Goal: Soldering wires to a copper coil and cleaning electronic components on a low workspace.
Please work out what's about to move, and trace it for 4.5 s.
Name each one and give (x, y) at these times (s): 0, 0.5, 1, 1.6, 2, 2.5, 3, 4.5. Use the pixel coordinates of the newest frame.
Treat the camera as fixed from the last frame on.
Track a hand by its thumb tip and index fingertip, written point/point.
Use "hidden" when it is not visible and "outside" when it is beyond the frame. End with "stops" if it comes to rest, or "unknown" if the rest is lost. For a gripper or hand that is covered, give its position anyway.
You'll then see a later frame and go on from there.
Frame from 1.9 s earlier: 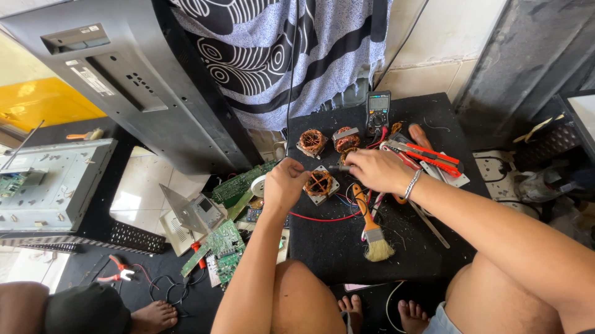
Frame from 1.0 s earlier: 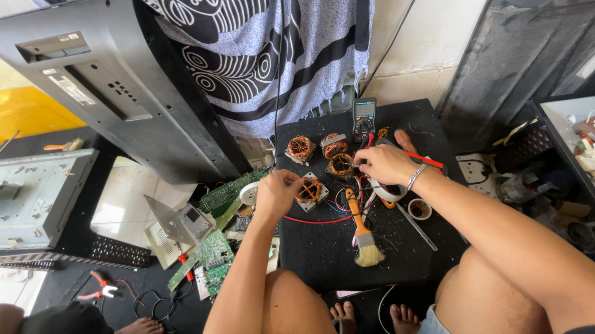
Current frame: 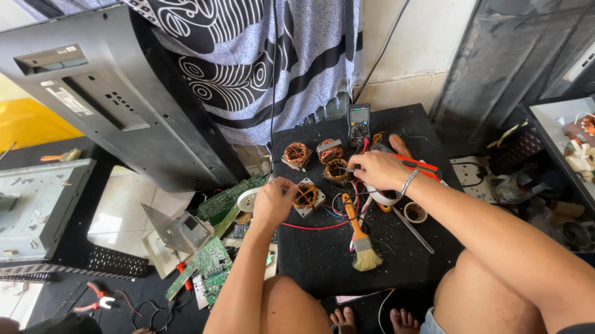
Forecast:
grey test probe: (351, 170) (352, 170) (351, 170) (343, 163) (340, 164) stops
right hand: (358, 172)/(354, 172) (357, 172)/(353, 171) (359, 173)/(354, 173) (352, 168)/(344, 166) (349, 167)/(340, 166) (351, 165)/(342, 164) (351, 164)/(341, 163) (350, 166)/(338, 166)

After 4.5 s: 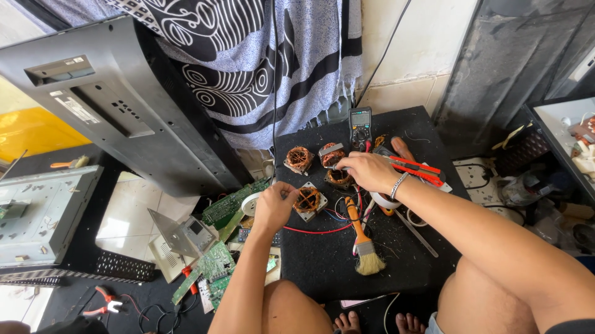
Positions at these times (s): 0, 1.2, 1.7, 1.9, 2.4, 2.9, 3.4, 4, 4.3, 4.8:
dark copper-wound stator with wires: (338, 177) (338, 177) (338, 177) (338, 177) (338, 177) (338, 177) (340, 175) (338, 173) (342, 167) (332, 148)
red utility knife: (416, 170) (416, 170) (416, 170) (408, 174) (401, 169) (397, 164) (378, 179) (374, 163) (371, 163) (381, 172)
grey test probe with red lead: (285, 194) (294, 199) hidden hidden hidden (343, 214) (334, 218) (323, 224) stops
grey test probe: (340, 168) (367, 161) (366, 190) (366, 190) (366, 190) (366, 190) (366, 190) (366, 190) hidden hidden
left hand: (298, 194)/(295, 196) (298, 202)/(296, 200) (278, 207)/(275, 212) (288, 202)/(284, 206) (320, 202)/(320, 197) (341, 219)/(348, 208) (356, 195)/(333, 173) (347, 188)/(326, 165) (343, 184)/(332, 152) (339, 158)/(312, 145)
right hand: (351, 169)/(340, 169) (369, 158)/(364, 156) (409, 166)/(399, 161) (414, 170)/(408, 165) (404, 175)/(403, 160) (394, 165)/(394, 157) (363, 181)/(363, 170) (373, 171)/(371, 163) (372, 170)/(370, 163) (352, 173)/(359, 162)

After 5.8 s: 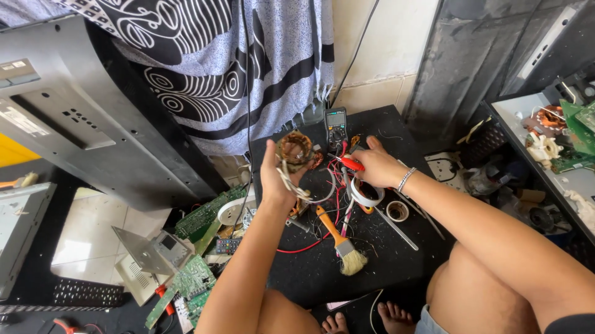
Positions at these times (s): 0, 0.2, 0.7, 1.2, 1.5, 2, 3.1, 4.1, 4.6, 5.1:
dark copper-wound stator with wires: (295, 150) (306, 154) (312, 156) (312, 159) (328, 161) (313, 168) (319, 179) (313, 182) (315, 165) (318, 156)
red utility knife: (351, 164) (351, 171) (355, 170) (362, 174) (367, 176) (380, 183) (380, 183) (366, 175) (371, 144) (370, 150)
grey test probe: hidden hidden hidden hidden hidden hidden (368, 132) (357, 185) (357, 185) hidden
left hand: (268, 135)/(289, 139) (277, 139)/(302, 141) (297, 142)/(306, 146) (301, 143)/(307, 154) (318, 148)/(316, 154) (312, 172)/(301, 178) (334, 192)/(336, 191) (316, 186)/(302, 181) (306, 171)/(307, 162) (314, 145)/(304, 140)
right hand: (355, 177)/(353, 161) (357, 182)/(351, 166) (353, 180)/(352, 165) (335, 154)/(331, 144) (331, 170)/(333, 159) (339, 164)/(334, 153) (364, 136)/(356, 129) (364, 177)/(365, 171) (374, 156)/(378, 147) (354, 145)/(352, 139)

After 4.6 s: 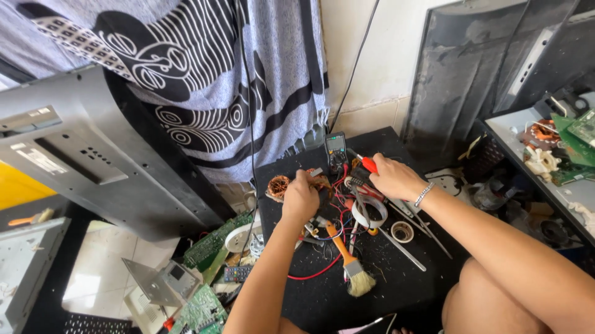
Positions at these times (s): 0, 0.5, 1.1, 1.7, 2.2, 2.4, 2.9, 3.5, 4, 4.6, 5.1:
dark copper-wound stator with wires: (317, 186) (319, 177) (315, 178) (314, 180) (317, 177) (316, 175) (322, 178) (328, 180) (337, 155) (345, 163) (346, 165)
red utility knife: (369, 165) (370, 172) (357, 173) (354, 175) (355, 174) (365, 161) (355, 173) (358, 168) (434, 143) stops
left hand: (309, 191)/(310, 183) (315, 167)/(306, 163) (328, 171)/(318, 165) (326, 173)/(315, 162) (332, 175)/(317, 163) (336, 179)/(314, 166) (342, 187)/(320, 185) (347, 187)/(327, 190) (349, 156)/(341, 155) (352, 169)/(347, 165) (353, 172)/(352, 168)
right hand: (373, 176)/(377, 167) (353, 166)/(351, 160) (333, 187)/(334, 170) (344, 175)/(340, 176) (344, 174)/(345, 180) (351, 164)/(352, 166) (344, 171)/(344, 176) (346, 174)/(346, 171) (353, 143)/(350, 144) (357, 152)/(355, 149) (354, 152)/(355, 153)

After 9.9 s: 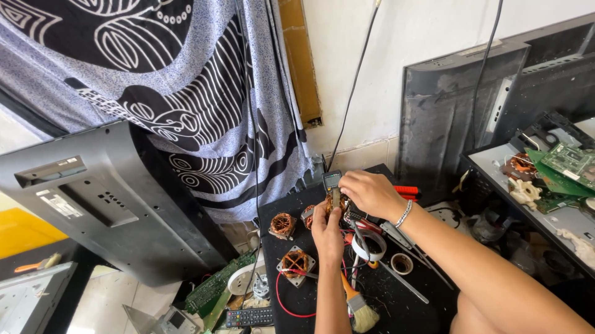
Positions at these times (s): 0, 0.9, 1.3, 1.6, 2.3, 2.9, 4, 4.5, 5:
right hand: (344, 188)/(340, 186) (341, 194)/(342, 196) (342, 189)/(342, 189) (340, 196)/(341, 197) (340, 197)/(342, 199) (342, 188)/(345, 186) (343, 182)/(346, 182) (341, 193)/(345, 194) (342, 185)/(343, 185)

